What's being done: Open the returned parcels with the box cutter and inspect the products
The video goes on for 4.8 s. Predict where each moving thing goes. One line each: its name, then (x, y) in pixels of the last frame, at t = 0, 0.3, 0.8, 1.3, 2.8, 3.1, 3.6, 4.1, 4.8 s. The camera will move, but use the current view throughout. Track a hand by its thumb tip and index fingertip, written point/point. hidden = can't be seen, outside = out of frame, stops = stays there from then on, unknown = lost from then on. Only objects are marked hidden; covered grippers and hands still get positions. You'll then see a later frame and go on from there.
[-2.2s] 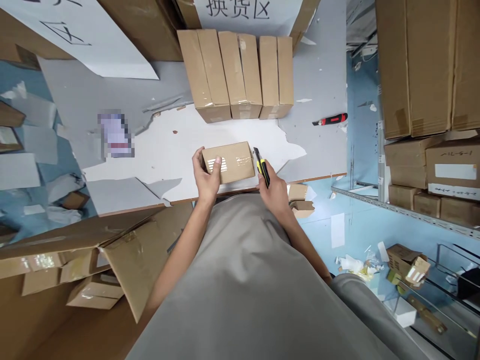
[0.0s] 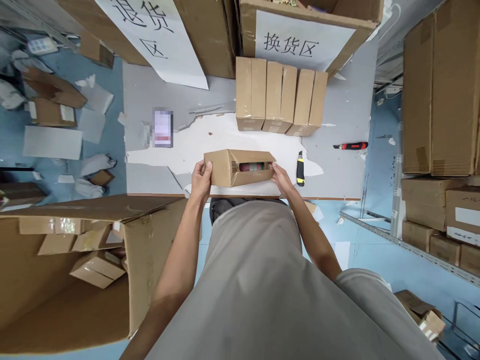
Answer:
small brown cardboard parcel: (239, 167) (264, 166) (263, 170) (261, 167) (264, 164) (264, 163) (264, 165) (276, 190) (276, 190)
green and pink product box: (253, 167) (253, 167) (253, 167) (253, 167) (253, 170) (255, 166) (258, 169) (269, 153) (272, 168)
left hand: (210, 162)/(212, 159) (237, 160)/(237, 161) (240, 173)/(242, 176) (247, 183)/(242, 156) (247, 180)/(250, 149) (247, 178)/(249, 149) (249, 179)/(245, 150) (257, 179)/(253, 150) (260, 183)/(250, 159)
right hand: (272, 161)/(266, 163) (285, 167)/(282, 164) (288, 163)/(286, 161) (275, 169)/(283, 149) (268, 169)/(261, 160) (266, 166)/(259, 160) (272, 174)/(266, 154) (269, 155)/(275, 128) (274, 111)/(272, 105)

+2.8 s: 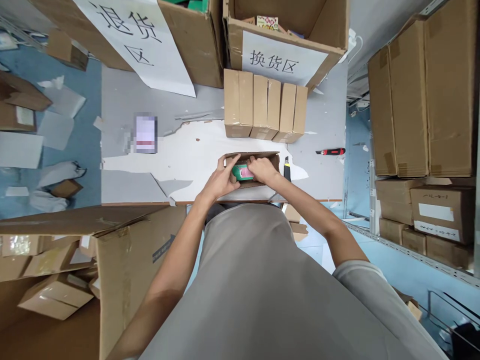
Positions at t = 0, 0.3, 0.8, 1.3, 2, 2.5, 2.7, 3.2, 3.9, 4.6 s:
small brown cardboard parcel: (253, 169) (252, 168) (253, 170) (267, 195) stops
green and pink product box: (243, 173) (245, 170) (248, 171) (261, 153) (264, 166) (279, 164) (282, 170) (280, 162) (276, 163) (282, 161)
left hand: (236, 185)/(239, 155) (237, 183)/(238, 155) (238, 184)/(234, 156) (247, 182)/(243, 155) (250, 185)/(239, 164) (249, 178)/(238, 165) (253, 184)/(247, 172) (254, 183)/(247, 168) (248, 177)/(245, 168) (255, 185)/(247, 166)
right hand: (256, 173)/(250, 165) (254, 171)/(248, 165) (261, 178)/(254, 159) (258, 159)/(263, 134) (262, 119)/(259, 113) (271, 105)/(274, 117) (270, 110)/(275, 124) (265, 112)/(263, 111) (262, 122)/(266, 124) (267, 120)/(266, 125)

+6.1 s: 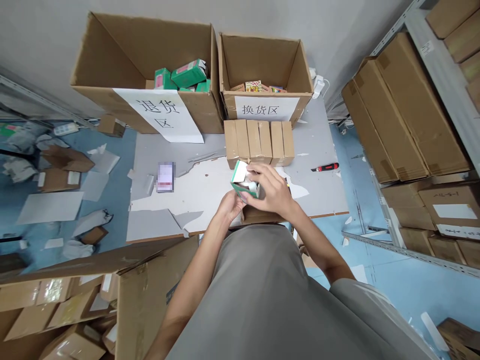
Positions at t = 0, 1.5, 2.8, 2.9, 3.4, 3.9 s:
green and pink product box: (246, 180) (240, 200) (266, 172) (268, 169) (246, 132) (184, 50)
left hand: (246, 189)/(244, 185) (239, 173)/(241, 169) (252, 173)/(255, 173) (255, 170)/(253, 167) (240, 130)/(233, 122) (171, 54)/(164, 48)
right hand: (244, 192)/(244, 181) (238, 233)/(223, 244) (275, 141)/(276, 145) (275, 133)/(274, 136) (245, 113)/(252, 100) unknown

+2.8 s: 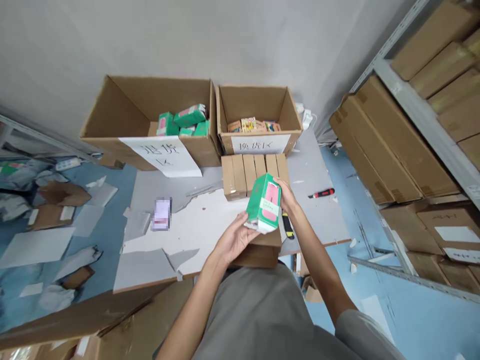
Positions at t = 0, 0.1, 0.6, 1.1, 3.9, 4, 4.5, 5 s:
green and pink product box: (265, 203) (266, 201) (244, 167) (189, 103) hidden hidden (196, 125) (196, 125)
left hand: (251, 213)/(253, 211) (253, 211)/(251, 206) (237, 173)/(231, 162) (176, 113)/(170, 107) unknown
right hand: (271, 178)/(272, 181) (271, 172)/(271, 173) (242, 157)/(248, 142) unknown

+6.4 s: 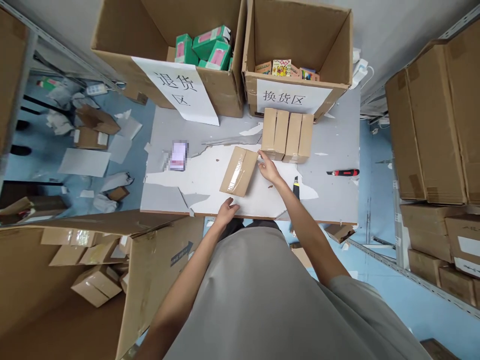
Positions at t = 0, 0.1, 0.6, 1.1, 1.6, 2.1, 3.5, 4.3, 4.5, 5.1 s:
small brown cardboard parcel: (239, 171) (238, 175) (234, 190) (237, 185) (241, 184) (241, 182) (244, 184) (240, 188) (240, 183) (241, 189)
left hand: (238, 205)/(235, 196) (236, 205)/(235, 196) (216, 208)/(216, 195) (217, 194)/(218, 193) (216, 197)/(219, 193) (216, 191)/(216, 187) (221, 198)/(224, 194) (216, 204)/(221, 199) (215, 196)/(217, 191) (215, 191)/(218, 189)
right hand: (256, 163)/(255, 150) (258, 168)/(255, 155) (257, 207)/(259, 195) (255, 193)/(258, 187) (260, 194)/(260, 194) (260, 191)/(260, 192) (259, 196)/(260, 191) (259, 204)/(258, 200) (257, 194)/(259, 192) (260, 189)/(263, 190)

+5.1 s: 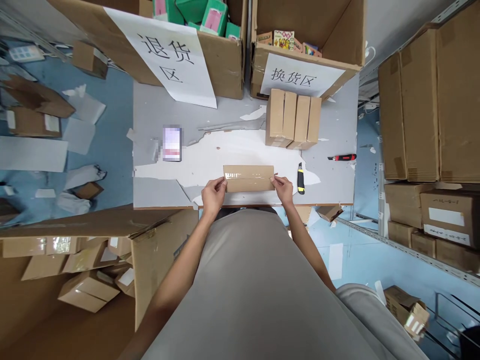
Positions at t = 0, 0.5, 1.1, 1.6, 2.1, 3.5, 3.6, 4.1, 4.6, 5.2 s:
small brown cardboard parcel: (249, 178) (271, 177) (247, 177) (233, 176) (221, 175) (247, 174) (247, 175) (246, 183) stops
pair of brown cardboard parcels: (293, 119) (293, 119) (293, 119) (293, 119) (293, 119) (293, 119) (293, 119) (293, 119) (292, 119) (307, 123)
left hand: (224, 181)/(226, 178) (274, 204)/(280, 192) (228, 181)/(225, 173) (204, 181)/(205, 174) (195, 184)/(195, 178) (225, 188)/(221, 185) (225, 184)/(221, 182) (236, 159)/(226, 147) (272, 133)/(264, 130) (284, 141)/(273, 134)
right hand: (271, 177)/(271, 178) (294, 176)/(290, 181) (271, 177)/(273, 181) (245, 186)/(246, 179) (206, 192)/(210, 182) (270, 186)/(270, 187) (272, 182)/(270, 184) (292, 161)/(298, 158) (303, 139)/(306, 136) (305, 157)/(314, 155)

